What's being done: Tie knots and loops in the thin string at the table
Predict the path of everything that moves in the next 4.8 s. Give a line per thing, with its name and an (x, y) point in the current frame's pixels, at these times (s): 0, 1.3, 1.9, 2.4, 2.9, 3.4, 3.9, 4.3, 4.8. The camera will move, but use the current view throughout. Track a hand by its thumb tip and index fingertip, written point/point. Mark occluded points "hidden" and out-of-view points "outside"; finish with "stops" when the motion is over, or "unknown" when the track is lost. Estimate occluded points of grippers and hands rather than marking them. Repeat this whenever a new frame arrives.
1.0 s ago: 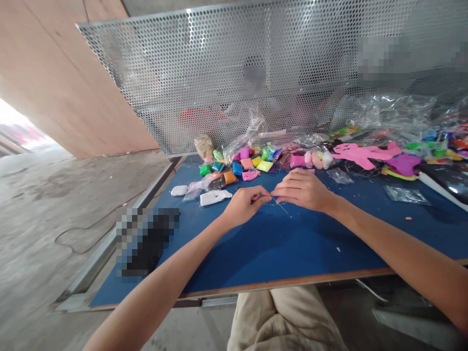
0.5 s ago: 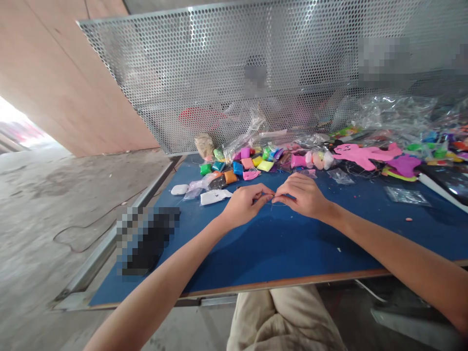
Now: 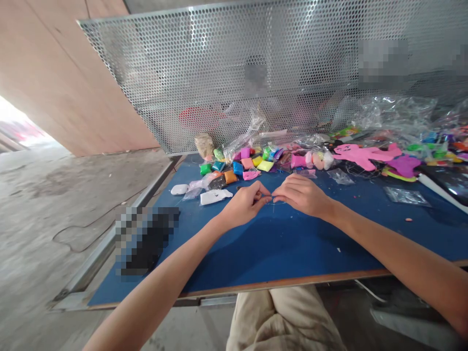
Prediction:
thin white string: (273, 200) (273, 194) (271, 197) (272, 197) (272, 195) (274, 204) (276, 210) (277, 207) (273, 197)
left hand: (271, 198)/(268, 199) (269, 196)/(273, 186) (267, 196)/(272, 188) (268, 195)/(273, 187) (271, 195)/(266, 185) (272, 200)/(269, 194) (276, 205)/(273, 201) (275, 201)/(270, 197) (270, 194)/(267, 192)
right hand: (277, 200)/(274, 199) (273, 190)/(278, 195) (274, 192)/(275, 195) (274, 192)/(276, 194) (275, 193)/(277, 198) (278, 200)/(272, 192) (281, 208)/(276, 202) (278, 202)/(276, 203) (282, 196)/(270, 192)

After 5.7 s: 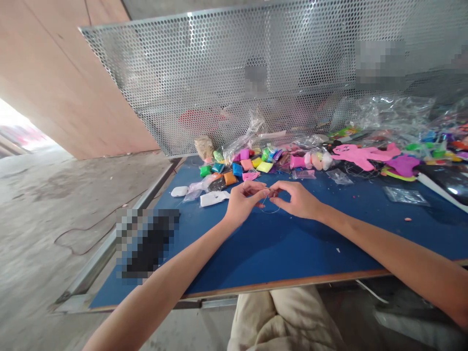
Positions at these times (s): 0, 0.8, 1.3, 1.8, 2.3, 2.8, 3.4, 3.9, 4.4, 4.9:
right hand: (271, 199)/(270, 197) (275, 191)/(272, 192) (275, 190)/(273, 192) (272, 196)/(269, 190) (276, 202)/(271, 206) (279, 202)/(272, 207) (272, 200)/(275, 188) (276, 196)/(272, 192) (273, 199)/(272, 192) (274, 195)/(271, 194)

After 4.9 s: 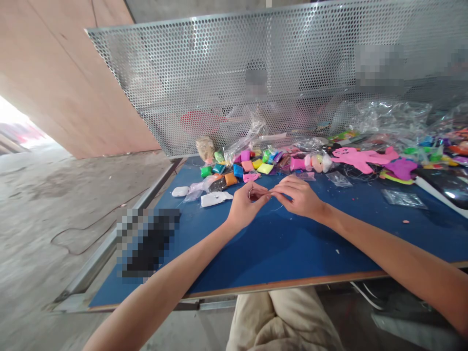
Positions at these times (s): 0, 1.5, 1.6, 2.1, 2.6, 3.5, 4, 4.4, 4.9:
thin white string: (272, 196) (271, 194) (271, 194) (273, 193) (273, 197) (276, 187) (278, 199) (272, 199) (272, 200)
left hand: (273, 196)/(267, 195) (272, 198)/(270, 195) (272, 197)/(271, 195) (264, 187)/(267, 187) (259, 180)/(260, 193) (278, 207)/(277, 205) (277, 201)/(279, 198) (271, 199)/(269, 201) (270, 198)/(268, 206)
right hand: (275, 196)/(271, 195) (272, 191)/(271, 196) (272, 191)/(272, 196) (276, 189)/(275, 195) (275, 190)/(275, 196) (293, 170)/(289, 184) (284, 177)/(284, 189) (275, 195)/(275, 200) (277, 201)/(280, 204)

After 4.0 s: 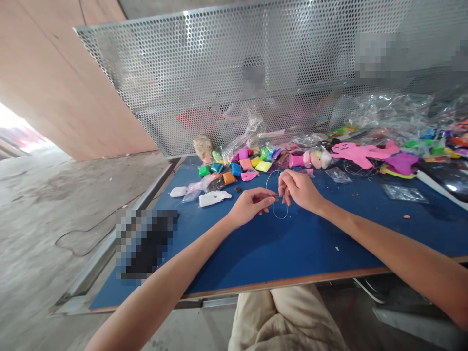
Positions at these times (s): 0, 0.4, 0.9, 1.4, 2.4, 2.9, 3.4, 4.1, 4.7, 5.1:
thin white string: (276, 197) (270, 197) (270, 198) (270, 198) (271, 192) (271, 192) (272, 194) (273, 194) (272, 189) (270, 190)
left hand: (275, 200)/(277, 196) (269, 198)/(267, 199) (267, 196)/(267, 204) (267, 196)/(272, 197) (266, 195)/(267, 192) (269, 197)/(266, 192) (266, 201)/(266, 183) (266, 198)/(268, 190) (266, 200)/(263, 178) (266, 198)/(269, 192)
right hand: (282, 174)/(282, 187) (273, 194)/(273, 198) (275, 199)/(279, 202) (274, 195)/(278, 199) (274, 191)/(272, 194) stops

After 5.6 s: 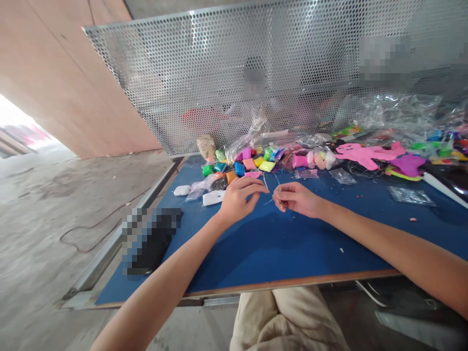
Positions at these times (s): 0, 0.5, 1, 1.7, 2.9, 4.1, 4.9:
thin white string: (271, 192) (278, 183) (275, 188) (275, 185) (276, 185) (273, 193) (273, 194)
left hand: (257, 190)/(267, 193) (271, 197)/(272, 186) (269, 194)/(270, 194) (267, 194)/(271, 182) (268, 193)/(273, 185) (275, 194)/(273, 196) (274, 202)/(271, 198)
right hand: (278, 196)/(280, 201) (277, 188)/(276, 193) (275, 193)/(275, 198) (279, 189)/(279, 191) (277, 187)/(278, 192) (282, 192)/(274, 195) (277, 191)/(279, 195)

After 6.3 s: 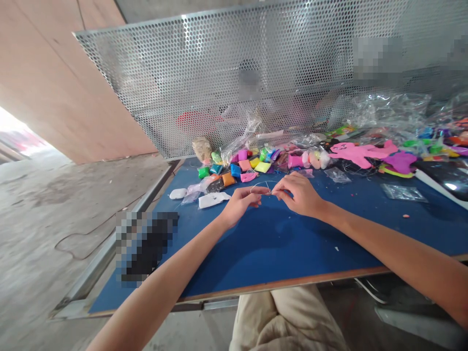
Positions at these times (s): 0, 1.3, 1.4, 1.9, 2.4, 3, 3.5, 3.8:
left hand: (263, 196)/(269, 191) (262, 187)/(270, 196) (264, 188)/(269, 198) (274, 203)/(268, 200) (265, 204)/(265, 203) (258, 190)/(260, 190) (268, 193)/(269, 188) (268, 196)/(271, 192)
right hand: (276, 192)/(278, 196) (274, 193)/(272, 194) (274, 195)/(271, 195) (273, 191)/(273, 195) (269, 199)/(273, 202) (275, 189)/(277, 194) (275, 193)/(275, 194) (270, 192)/(271, 199)

